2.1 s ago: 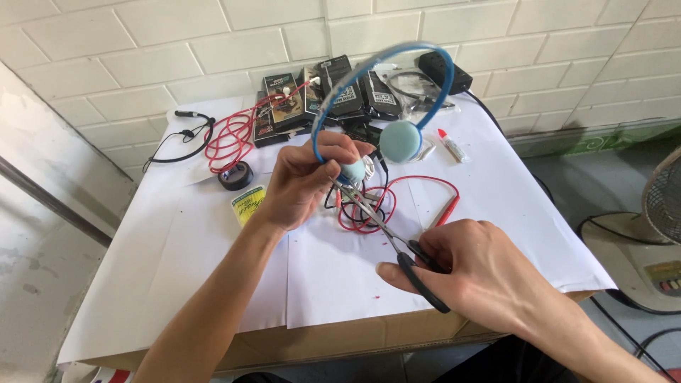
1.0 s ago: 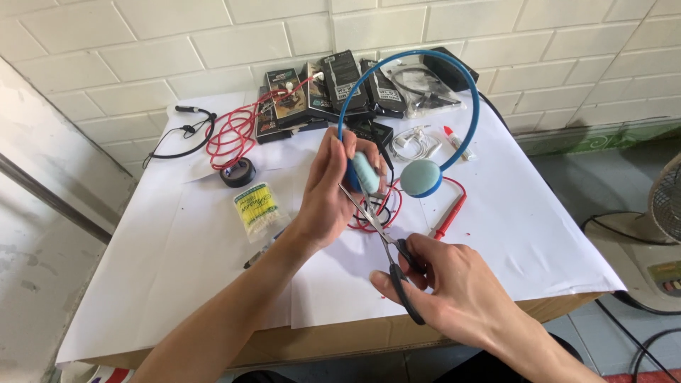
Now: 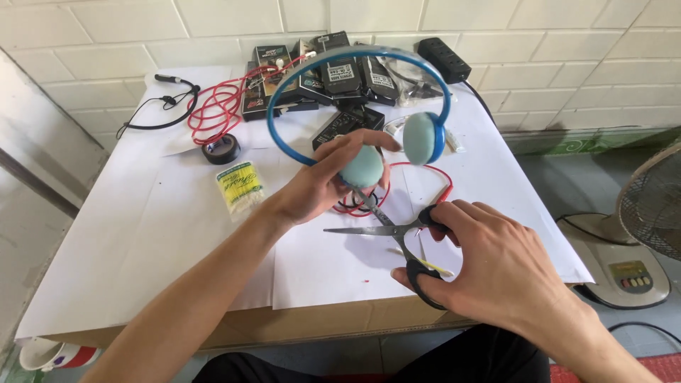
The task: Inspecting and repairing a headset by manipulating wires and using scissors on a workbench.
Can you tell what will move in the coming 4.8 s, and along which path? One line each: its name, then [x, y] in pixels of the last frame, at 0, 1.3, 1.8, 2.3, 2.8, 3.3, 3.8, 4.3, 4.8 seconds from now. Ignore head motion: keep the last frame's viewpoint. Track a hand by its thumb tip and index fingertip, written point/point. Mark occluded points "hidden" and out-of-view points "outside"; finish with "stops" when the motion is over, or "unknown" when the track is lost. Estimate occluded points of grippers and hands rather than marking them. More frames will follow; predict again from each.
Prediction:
blue headset with pale ear pads: [362, 128] [351, 120] [371, 128] [370, 126] [374, 139] [386, 144] [356, 121] [326, 116] [354, 122]
black-handled scissors: [399, 233] [409, 255] [417, 256] [422, 253] [427, 252] [423, 251] [409, 242] [392, 230] [432, 180]
left hand: [356, 144]/[394, 149] [317, 171]/[366, 138] [339, 193]/[375, 138] [345, 186]/[381, 145] [273, 177]/[385, 145] [350, 154]/[388, 156] [334, 143]/[357, 152] [325, 135]/[344, 142] [326, 139]/[354, 136]
right hand: [401, 274]/[439, 238] [402, 311]/[460, 308] [408, 312]/[484, 314] [401, 309]/[480, 303] [415, 310]/[484, 298] [411, 306]/[484, 289] [396, 290]/[461, 281] [373, 282]/[434, 269] [387, 186]/[420, 174]

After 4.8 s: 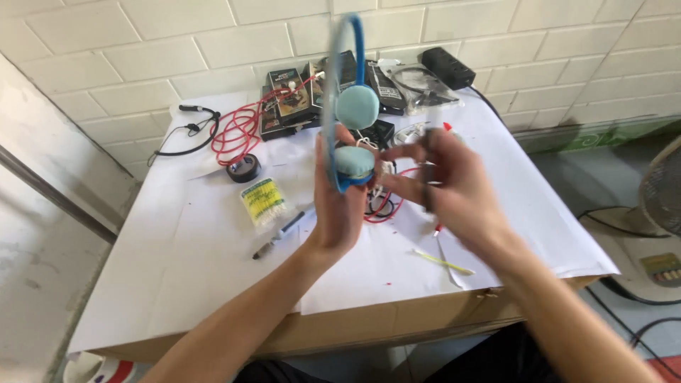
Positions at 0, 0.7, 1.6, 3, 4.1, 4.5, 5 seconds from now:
blue headset with pale ear pads: [351, 126] [375, 133] [306, 148] [337, 190] [324, 215] [320, 240] [326, 244]
black-handled scissors: [428, 172] [399, 167] [443, 215] [406, 216] [412, 229] [430, 180] [422, 194]
left hand: [327, 143]/[352, 139] [341, 166]/[359, 147] [325, 196]/[322, 129] [346, 203]/[367, 210] [327, 194]/[365, 221] [344, 193]/[385, 213] [362, 197]/[400, 216]
right hand: [386, 182]/[416, 168] [367, 179]/[388, 170] [430, 243]/[455, 211] [433, 247]/[448, 195] [432, 276]/[444, 210] [393, 214]/[412, 210] [387, 227]/[387, 221]

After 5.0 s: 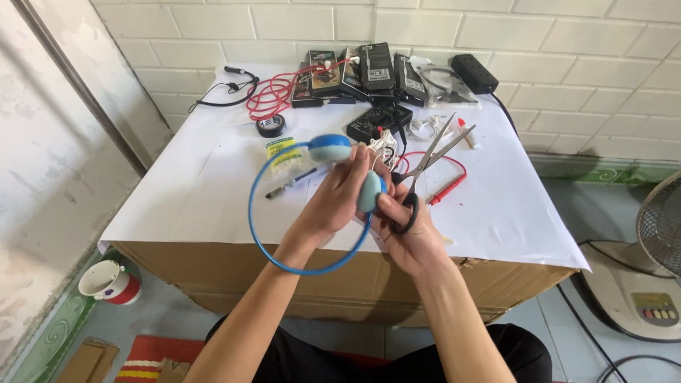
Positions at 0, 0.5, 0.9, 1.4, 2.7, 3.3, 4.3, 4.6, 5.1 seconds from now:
blue headset with pale ear pads: [328, 194] [342, 180] [337, 166] [328, 150] [348, 158] [337, 148] [353, 161] [378, 129] [315, 105]
black-handled scissors: [419, 170] [436, 175] [421, 166] [427, 167] [445, 175] [439, 177] [449, 185] [418, 206] [393, 276]
left hand: [364, 148]/[395, 179] [386, 190]/[390, 158] [368, 178]/[386, 154] [354, 178]/[388, 151] [380, 185]/[394, 153] [371, 191]/[386, 144] [348, 182]/[363, 146] [309, 195]/[339, 162] [285, 120]/[305, 122]
right hand: [384, 193]/[385, 191] [403, 186]/[400, 191] [382, 185]/[388, 190] [375, 188]/[391, 178] [392, 189]/[407, 188] [380, 193]/[406, 186] [387, 197]/[414, 195] [362, 190]/[396, 170] [389, 297]/[394, 268]

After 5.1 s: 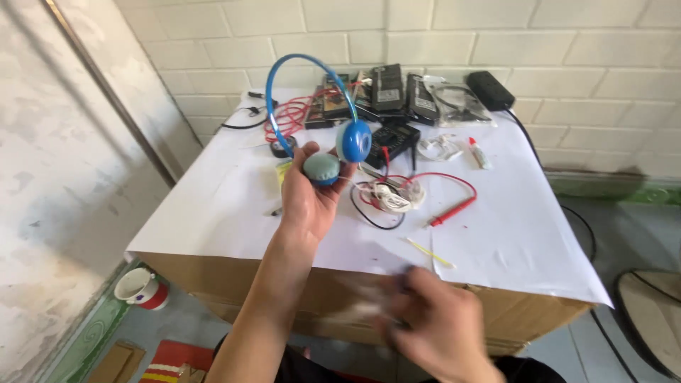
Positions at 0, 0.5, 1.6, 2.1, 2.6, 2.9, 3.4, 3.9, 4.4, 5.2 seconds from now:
blue headset with pale ear pads: [321, 133] [320, 154] [316, 155] [353, 158] [331, 150] [324, 135] [329, 160] [314, 171] [332, 182] [298, 175]
black-handled scissors: [388, 303] [400, 201] [388, 201] [432, 209] [387, 201] [319, 170] [341, 174] [324, 219] [358, 189] [340, 181]
left hand: [293, 147]/[311, 149] [315, 165]/[336, 160] [335, 167]/[347, 172] [320, 158]/[337, 171] [294, 155]/[317, 154] [287, 158]/[303, 135] [321, 194]/[330, 170] [326, 208]/[307, 171] [329, 221]/[307, 170] [314, 202]/[315, 175]
right hand: [384, 325]/[390, 296] [406, 236]/[456, 214] [392, 241]/[439, 212] [441, 239]/[465, 224] [384, 225]/[388, 199] [349, 195]/[347, 176] [361, 203]/[363, 192] [354, 216]/[357, 205] [350, 205]/[360, 196] [334, 203]/[342, 180]

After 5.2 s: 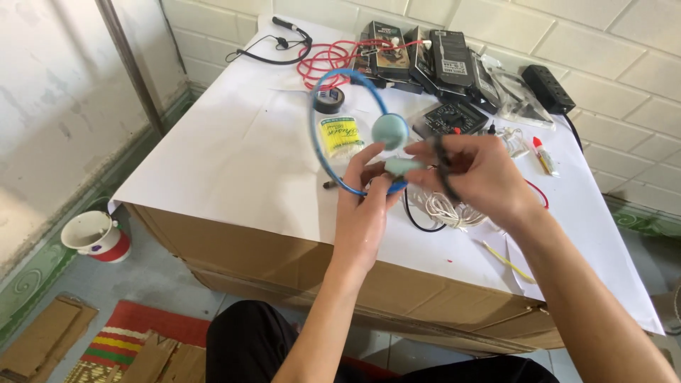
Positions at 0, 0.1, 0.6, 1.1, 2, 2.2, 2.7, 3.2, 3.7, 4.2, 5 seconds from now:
blue headset with pale ear pads: [367, 140] [357, 148] [380, 151] [398, 155] [409, 156] [413, 160] [411, 156] [436, 161] [424, 157] [396, 148] [449, 130]
black-handled scissors: [442, 162] [447, 136] [434, 126] [430, 141] [598, 208] [576, 198] [553, 195] [568, 197] stops
left hand: [386, 178]/[385, 144] [385, 176]/[385, 146] [403, 188]/[404, 166] [412, 198]/[401, 159] [421, 197]/[414, 168] [422, 197]/[414, 174] [416, 192]/[405, 188] [417, 193]/[407, 179] [409, 192]/[401, 152] [383, 181]/[369, 146] [436, 104]/[430, 121]
right hand: [411, 184]/[417, 157] [418, 159]/[426, 151] [404, 160]/[419, 155] [427, 168]/[442, 161] [581, 241]/[627, 241] [568, 225]/[606, 238] [574, 189]/[591, 212] [445, 200]/[441, 171] [444, 172]/[421, 161] [519, 225]/[510, 209] [450, 130]/[452, 121]

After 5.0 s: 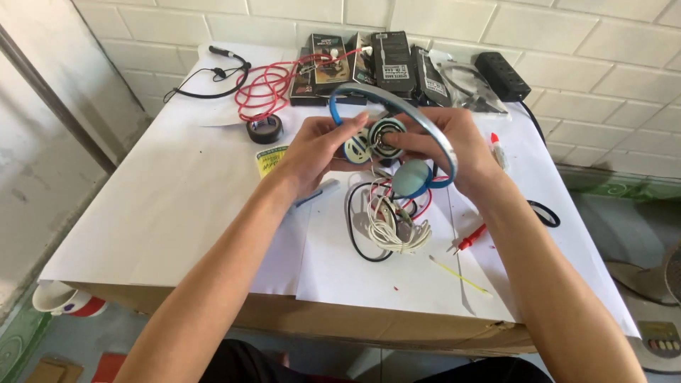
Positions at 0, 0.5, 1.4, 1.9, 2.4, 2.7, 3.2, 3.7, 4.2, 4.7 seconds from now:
blue headset with pale ear pads: [392, 141] [386, 153] [401, 170] [431, 119] [399, 160] [364, 179] [342, 181] [323, 171] [338, 181] [334, 148]
left hand: [370, 117]/[372, 132] [358, 129]/[375, 122] [371, 185]/[381, 131] [379, 159]/[376, 93] [346, 168]/[354, 133] [326, 193]/[321, 189] [327, 221]/[346, 204] [335, 222]/[333, 203] [309, 212]/[318, 210] [273, 130]/[289, 144]
right hand: [391, 143]/[396, 129] [394, 134]/[394, 110] [410, 127]/[406, 113] [408, 122]/[401, 130] [384, 163]/[384, 159] [359, 182]/[359, 168] [388, 197]/[374, 164] [381, 175]/[384, 172] [359, 189]/[377, 160] [385, 164]/[387, 137]

